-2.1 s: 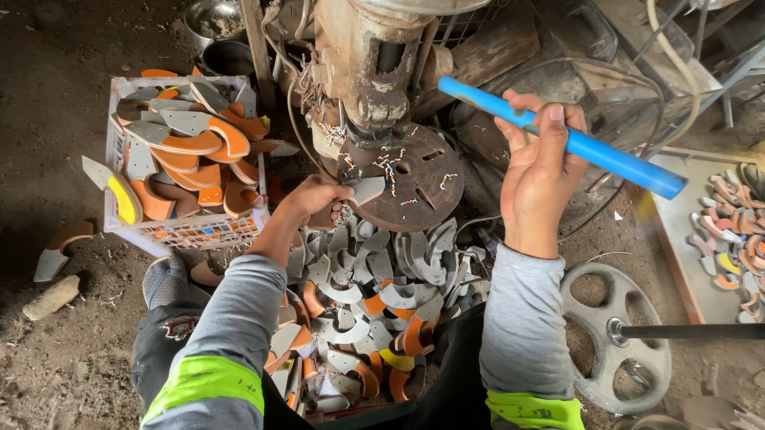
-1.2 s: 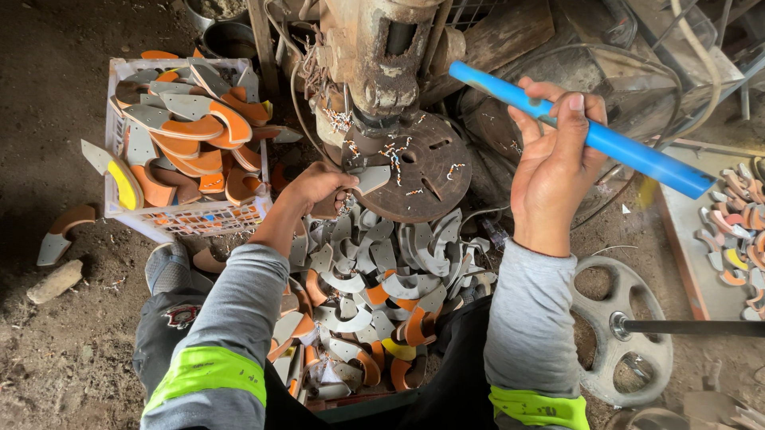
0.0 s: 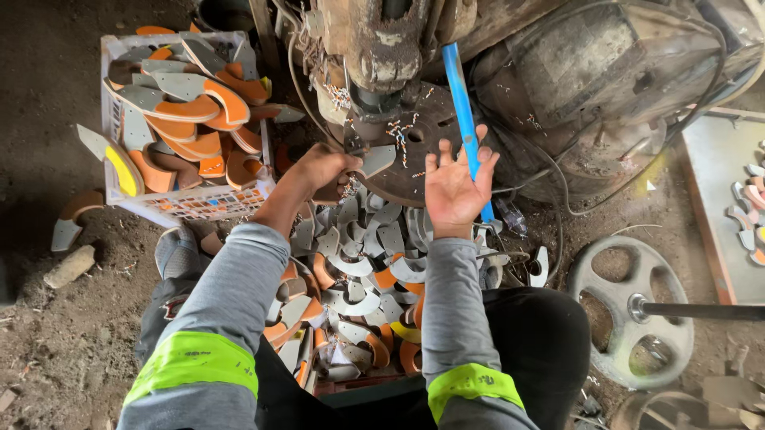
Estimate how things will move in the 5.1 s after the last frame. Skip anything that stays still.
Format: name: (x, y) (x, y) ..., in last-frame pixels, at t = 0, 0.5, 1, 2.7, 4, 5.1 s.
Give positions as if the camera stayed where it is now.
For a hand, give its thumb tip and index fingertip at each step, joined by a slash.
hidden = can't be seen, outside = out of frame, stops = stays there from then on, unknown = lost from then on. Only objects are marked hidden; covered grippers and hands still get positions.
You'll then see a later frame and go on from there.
blue drill press lever handle: (469, 134) outside (647, 5) (464, 8) (656, 135) (639, 181)
toy knife with gray blade and brown handle: (359, 167) (356, 167) (350, 153) (339, 245) (163, 108) (163, 108)
left hand: (359, 163)/(357, 169) (356, 162)/(354, 173) (352, 147)/(351, 161) (339, 251)/(331, 247) (315, 240)/(320, 234) (346, 363)/(343, 355)
right hand: (496, 157)/(481, 158) outside outside outside (578, 108)/(575, 103) (561, 137)/(543, 150)

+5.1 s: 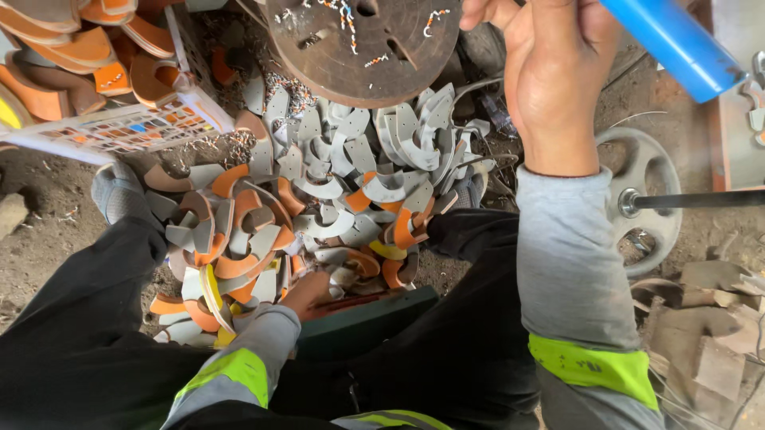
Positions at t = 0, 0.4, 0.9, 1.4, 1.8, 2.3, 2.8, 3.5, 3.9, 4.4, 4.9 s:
blue drill press lever handle: (663, 33) (668, 27) outside outside outside outside outside outside outside (452, 2) outside
toy knife with gray blade and brown handle: hidden (325, 264) (347, 237) (268, 158) (285, 123) (269, 89) (265, 72) (264, 74) (268, 72) (274, 72) (267, 74)
left hand: (328, 291)/(324, 284) (338, 241)/(338, 238) (344, 214)/(359, 206) (279, 149)/(285, 144) (286, 128)/(299, 99) (270, 75)/(277, 86) (262, 62)/(269, 79) (262, 63)/(269, 79) (264, 59)/(273, 75) (272, 65)/(276, 75) (265, 62)/(273, 80)
right hand: outside/(530, 1) outside outside outside outside outside outside outside outside (496, 42)/(470, 47) outside

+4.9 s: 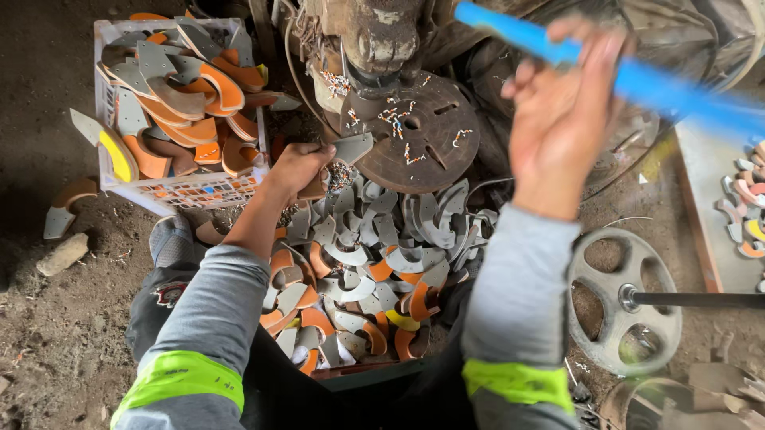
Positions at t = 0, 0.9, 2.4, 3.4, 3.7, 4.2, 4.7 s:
blue drill press lever handle: (616, 74) (606, 64) (598, 72) (475, 118) (511, 98) (607, 43) (600, 42)
toy knife with gray blade and brown handle: (333, 155) (348, 149) (346, 151) (355, 145) (355, 170) (326, 210) (156, 86)
left hand: (335, 147)/(336, 160) (348, 146)/(352, 155) (349, 145)/(350, 160) (352, 146)/(354, 152) (351, 165)/(354, 177) (316, 208)/(315, 211) (145, 91)/(153, 79)
right hand: (607, 60)/(579, 58) (610, 53)/(587, 49) (609, 62)/(582, 68) (509, 138)/(493, 139) (591, 21)/(584, 13) (571, 39)/(569, 27) (572, 37)/(571, 28)

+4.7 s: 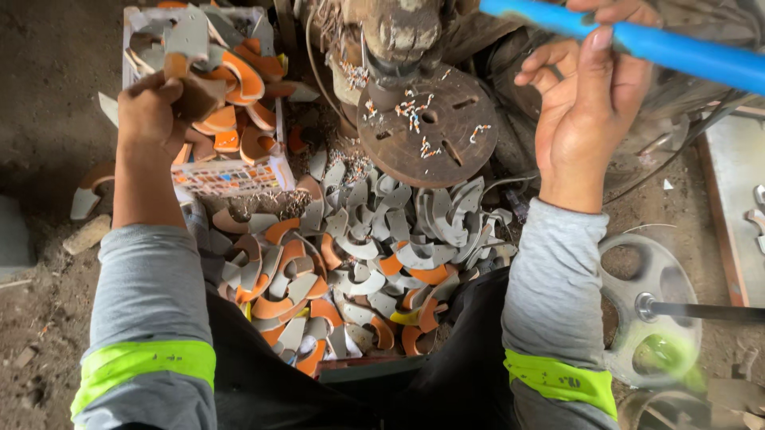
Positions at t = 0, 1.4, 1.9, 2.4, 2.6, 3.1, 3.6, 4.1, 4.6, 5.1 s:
blue drill press lever handle: (633, 39) hidden hidden hidden hidden hidden (763, 99) (659, 56) (681, 14) (675, 26)
toy knife with gray blade and orange handle: hidden hidden hidden (345, 235) (355, 193) (355, 225) (358, 243) (353, 155) (346, 148) (343, 149)
left hand: (175, 76)/(183, 65) (325, 337)/(329, 330) (342, 324)/(343, 321) (349, 237)/(342, 233) (362, 202)/(353, 196) (362, 261)/(379, 247) (355, 257)/(358, 233) (358, 153)/(359, 162) (350, 145)/(348, 158) (348, 144)/(346, 157)

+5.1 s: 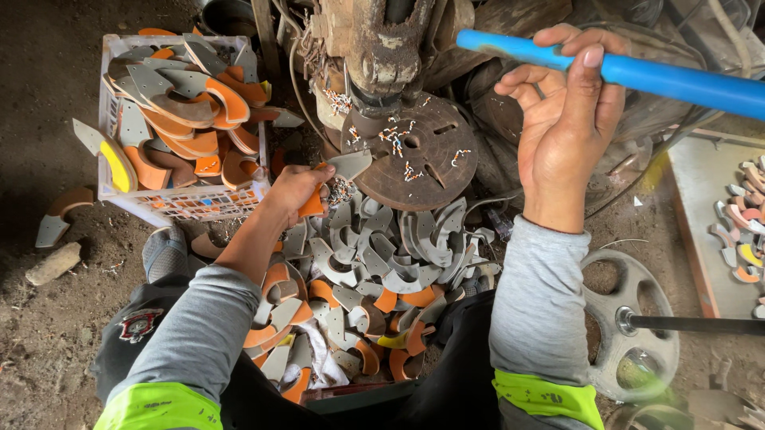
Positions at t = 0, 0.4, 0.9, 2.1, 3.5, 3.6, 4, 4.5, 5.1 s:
blue drill press lever handle: (622, 69) (614, 73) (610, 85) (521, 151) (601, 48) (599, 53) (599, 64) (562, 139) (532, 147)
toy knife with gray blade and orange handle: (327, 173) (328, 171) (330, 169) (331, 170) (346, 165) (345, 163) (345, 162) (348, 165) (351, 163)
left hand: (332, 168)/(330, 181) (334, 167)/(330, 181) (335, 168)/(331, 182) (338, 171)/(332, 187) (347, 164)/(345, 177) (348, 164)/(345, 176) (349, 164)/(348, 177) (351, 163)/(348, 176) (352, 161)/(352, 171)
right hand: (597, 55)/(572, 57) (594, 59)/(568, 61) (590, 66)/(567, 71) (535, 149)/(518, 155) (607, 56)/(597, 40) (606, 59)/(600, 39) (605, 63)/(593, 56) (578, 110)/(559, 120) (553, 142)/(537, 139)

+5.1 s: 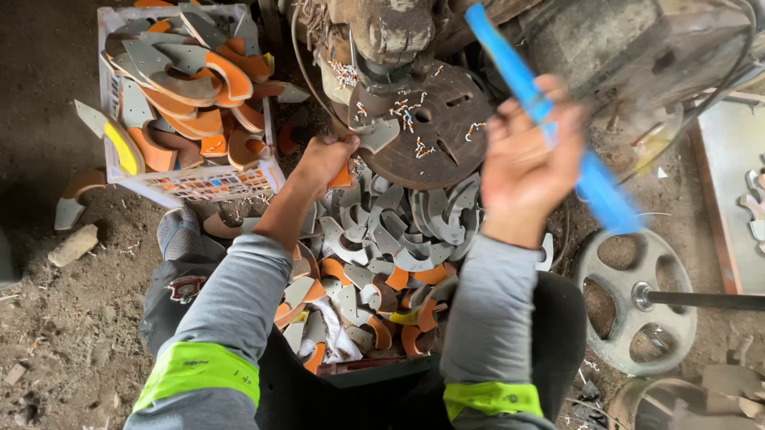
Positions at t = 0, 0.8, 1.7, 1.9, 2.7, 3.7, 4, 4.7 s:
blue drill press lever handle: (552, 119) (617, 79) (609, 83) (605, 83) (651, 111) (679, 121) (703, 126) (686, 103)
toy knife with gray blade and orange handle: (357, 142) (338, 221) (293, 222) (246, 167) hidden (318, 84) stops
toy knife with gray blade and orange handle: hidden hidden hidden hidden hidden (338, 340) (341, 338) (342, 239)
left hand: (359, 138)/(359, 149) (327, 210)/(324, 213) (277, 202)/(279, 192) (234, 164)/(236, 155) (328, 351)/(334, 344) (354, 333)/(335, 321) (360, 318)/(334, 321) (346, 257)/(347, 249)
right hand: (576, 114)/(559, 110) (582, 68)/(589, 53) (578, 73)/(583, 58) (575, 75)/(580, 60) (577, 88)/(570, 87) (582, 85)/(573, 84) (594, 88)/(589, 82) (600, 76)/(588, 73)

